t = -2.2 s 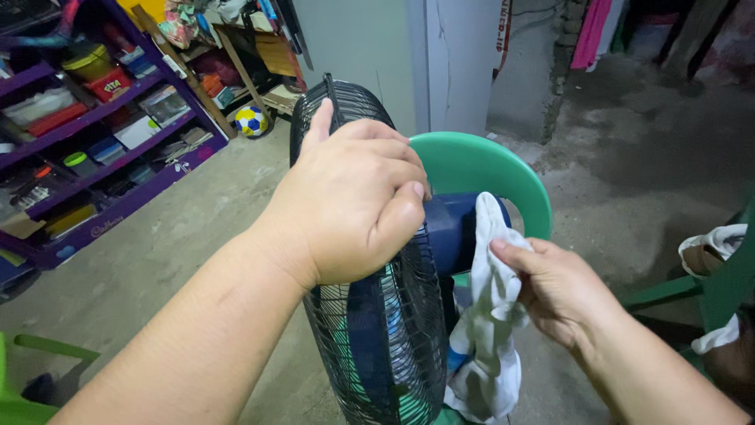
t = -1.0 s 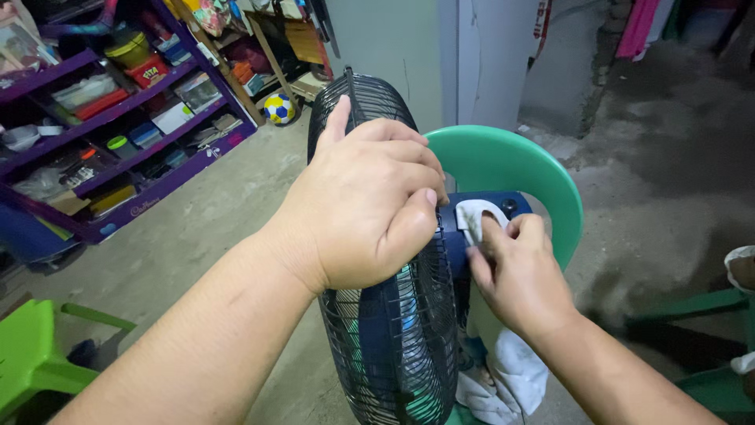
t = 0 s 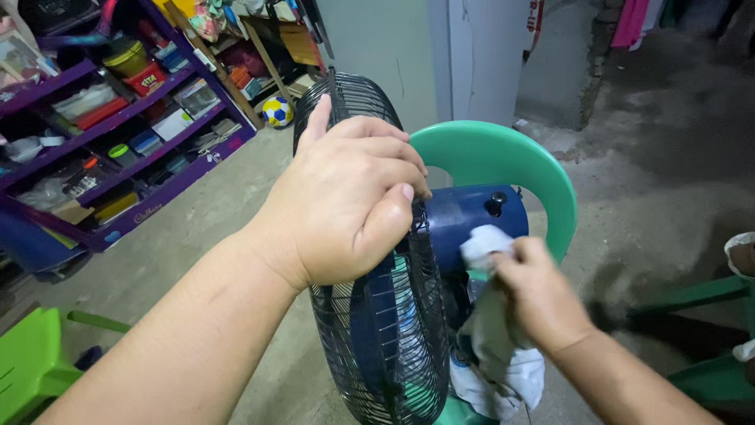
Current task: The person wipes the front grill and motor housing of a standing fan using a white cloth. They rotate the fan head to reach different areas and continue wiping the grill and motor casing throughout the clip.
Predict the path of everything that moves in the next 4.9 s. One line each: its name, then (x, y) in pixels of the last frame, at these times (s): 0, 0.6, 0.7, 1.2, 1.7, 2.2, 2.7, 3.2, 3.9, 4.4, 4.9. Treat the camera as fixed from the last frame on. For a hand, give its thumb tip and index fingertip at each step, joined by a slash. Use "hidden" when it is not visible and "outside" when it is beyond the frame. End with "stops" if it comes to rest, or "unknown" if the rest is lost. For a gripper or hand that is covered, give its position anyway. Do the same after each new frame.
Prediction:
white cloth: (495, 336) (485, 345) (488, 359) (499, 329) (488, 370) (465, 378) (473, 297) (441, 418) (424, 405) (427, 324) (460, 390)
blue electric fan with black grill: (393, 248) (393, 243) (392, 242) (391, 244) (383, 247) (365, 249) (359, 260) (342, 262) (347, 256) (366, 257) (378, 255)
left hand: (403, 197)/(413, 202) (402, 189)/(409, 196) (402, 189)/(411, 196) (397, 186)/(404, 193) (398, 183)/(408, 191) (391, 182)/(393, 196) (385, 183)/(396, 185) (371, 180)/(377, 186) (347, 152)/(278, 84) (349, 146)/(287, 90) (345, 140)/(284, 93)
right hand: (499, 275)/(496, 251) (465, 292)/(461, 258) (457, 292)/(445, 265) (489, 259)/(487, 225) (456, 307)/(451, 288) (432, 293)/(424, 259) (475, 215)/(456, 198) (422, 323)/(405, 308) (409, 303)/(391, 290) (435, 285)/(404, 236) (460, 340)/(437, 315)

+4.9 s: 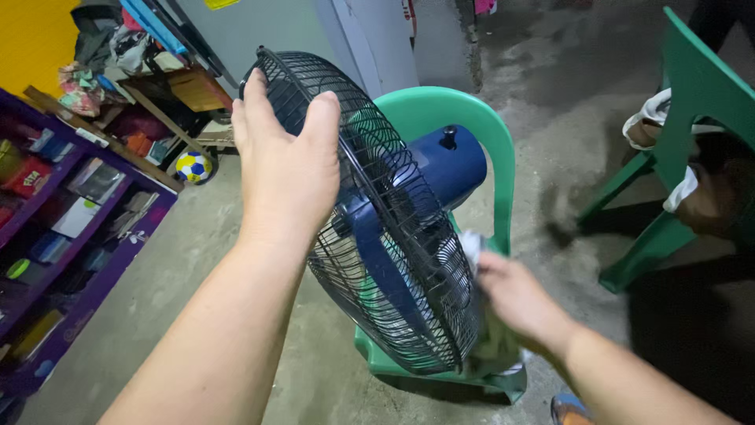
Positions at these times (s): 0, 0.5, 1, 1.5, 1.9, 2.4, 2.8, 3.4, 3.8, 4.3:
white cloth: (486, 319) (516, 285) (483, 292) (493, 309) (472, 228) (489, 271) (484, 287) (482, 305) (487, 303) (479, 301)
blue electric fan with black grill: (383, 207) (381, 205) (379, 201) (384, 194) (382, 194) (381, 187) (377, 195) (375, 197) (375, 195) (376, 190)
left hand: (327, 97)/(249, 76) (322, 102)/(247, 70) (325, 112)/(250, 75) (325, 107)/(255, 69) (331, 110)/(258, 67) (325, 113)/(258, 72) (320, 119)/(256, 77) (319, 117)/(249, 79) (322, 120)/(248, 80) (322, 111)/(256, 71)
right hand: (471, 275)/(443, 262) (456, 285)/(436, 266) (416, 209)/(389, 196) (424, 260)/(412, 264) (419, 136)/(387, 129) (438, 275)/(419, 273) (425, 258)/(410, 256) (415, 265)/(403, 261) (421, 281)/(410, 273) (428, 258)/(403, 257)

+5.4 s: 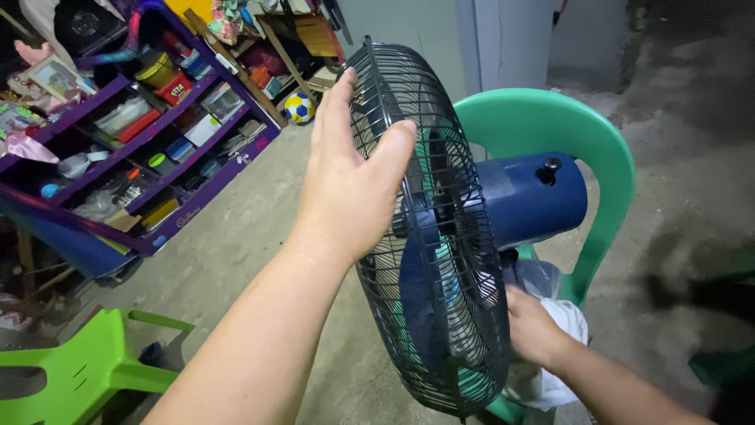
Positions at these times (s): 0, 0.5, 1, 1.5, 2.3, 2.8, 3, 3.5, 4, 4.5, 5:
white cloth: (549, 366) (545, 366) (532, 365) (540, 288) (525, 338) (526, 289) (527, 261) (541, 297) (539, 246) (538, 267) (538, 258)
left hand: (407, 125)/(343, 71) (410, 124)/(346, 70) (402, 128)/(345, 77) (400, 131)/(339, 77) (397, 130)/(326, 83) (434, 173)/(313, 116) (434, 173)/(319, 114) (424, 179)/(322, 113) (425, 175)/(322, 110) stops
right hand: (486, 309)/(473, 299) (476, 299)/(460, 297) (476, 266)/(459, 269) (509, 131)/(480, 129) (499, 236)/(467, 242) (497, 192)/(466, 149) (487, 130)/(459, 111) (495, 181)/(442, 152) (487, 98)/(457, 81) (482, 132)/(469, 123) (428, 110)/(417, 85)

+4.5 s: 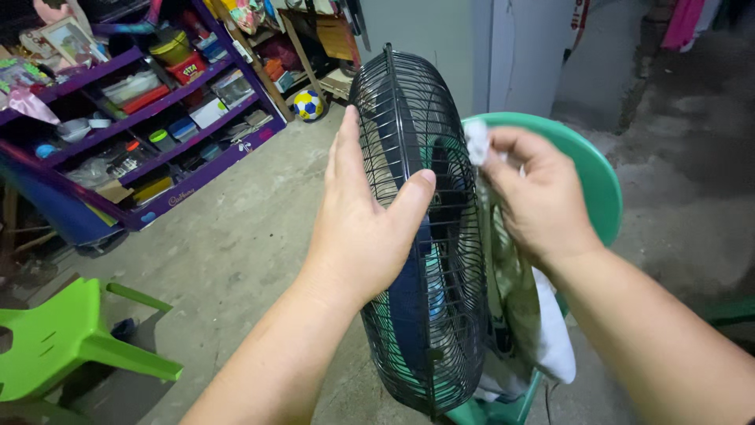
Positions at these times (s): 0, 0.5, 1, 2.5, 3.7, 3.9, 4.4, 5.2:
white cloth: (516, 272) (515, 261) (510, 286) (517, 297) (521, 249) (577, 284) (568, 258) (516, 275)
left hand: (426, 178)/(340, 109) (424, 178)/(341, 105) (422, 175)/(339, 108) (421, 176)/(341, 102) (486, 102)/(485, 52) (505, 167)/(486, 103) (462, 143)/(411, 52) (447, 149)/(384, 52)
right hand: (479, 147)/(469, 138) (434, 121)/(426, 99) (484, 151)/(475, 158) (521, 202)/(510, 193) (512, 293)/(500, 272) (626, 212)/(586, 200) (627, 126)/(573, 122) (535, 259)/(521, 221)

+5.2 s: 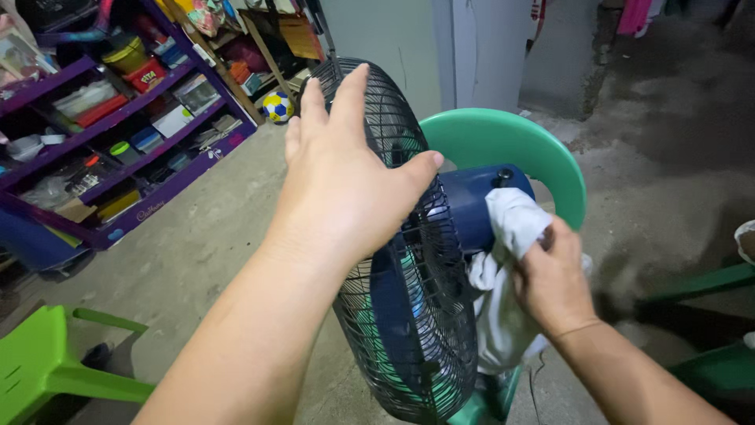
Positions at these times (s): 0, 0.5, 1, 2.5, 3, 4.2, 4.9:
white cloth: (505, 283) (541, 278) (522, 323) (511, 288) (495, 307) (488, 309) (504, 301)
blue electric fan with black grill: (409, 240) (401, 241) (398, 241) (393, 246) (393, 244) stops
left hand: (431, 166)/(353, 58) (426, 175)/(359, 56) (420, 178)/(351, 59) (413, 180)/(345, 65) (421, 180)/(355, 62) stops
right hand: (522, 266)/(507, 227) (535, 214)/(534, 183) (535, 294)/(528, 259) (453, 278)/(431, 238) (448, 203)/(433, 185) (453, 245)/(430, 209) (521, 267)/(509, 225)

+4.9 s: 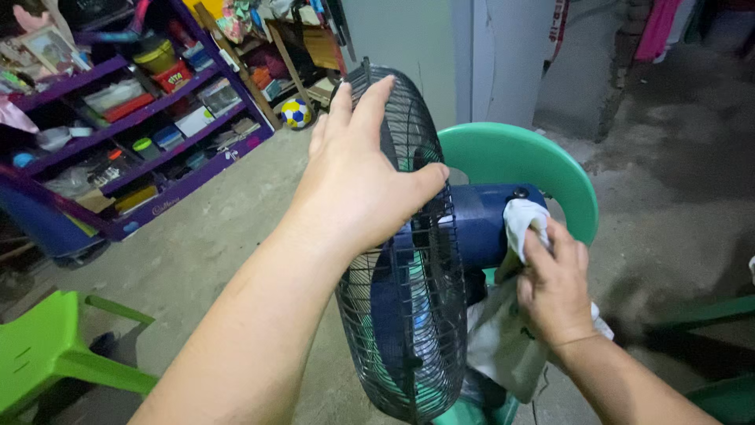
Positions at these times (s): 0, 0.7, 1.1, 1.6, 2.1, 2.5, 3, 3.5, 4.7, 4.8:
white cloth: (513, 307) (550, 258) (546, 261) (485, 286) (496, 305) (470, 302) (474, 321) (488, 281) (495, 282) (495, 290)
blue electric fan with black grill: (413, 240) (404, 236) (404, 236) (405, 241) (397, 242) (396, 242) (400, 239) (400, 235) stops
left hand: (440, 179)/(381, 70) (433, 181)/(378, 72) (436, 181)/(373, 73) (423, 175)/(363, 75) (428, 170)/(366, 72) (421, 175)/(364, 75) (422, 175)/(365, 75) (427, 180)/(367, 74) (432, 168)/(369, 71) (429, 172)/(371, 67)
right hand: (532, 274)/(522, 232) (527, 180)/(504, 168) (533, 203)/(515, 178) (479, 289)/(477, 246) (438, 182)/(446, 173) (445, 288)/(433, 247) (469, 292)/(466, 260) (438, 241)/(441, 207) (435, 200)/(433, 187) (446, 209)/(439, 179)

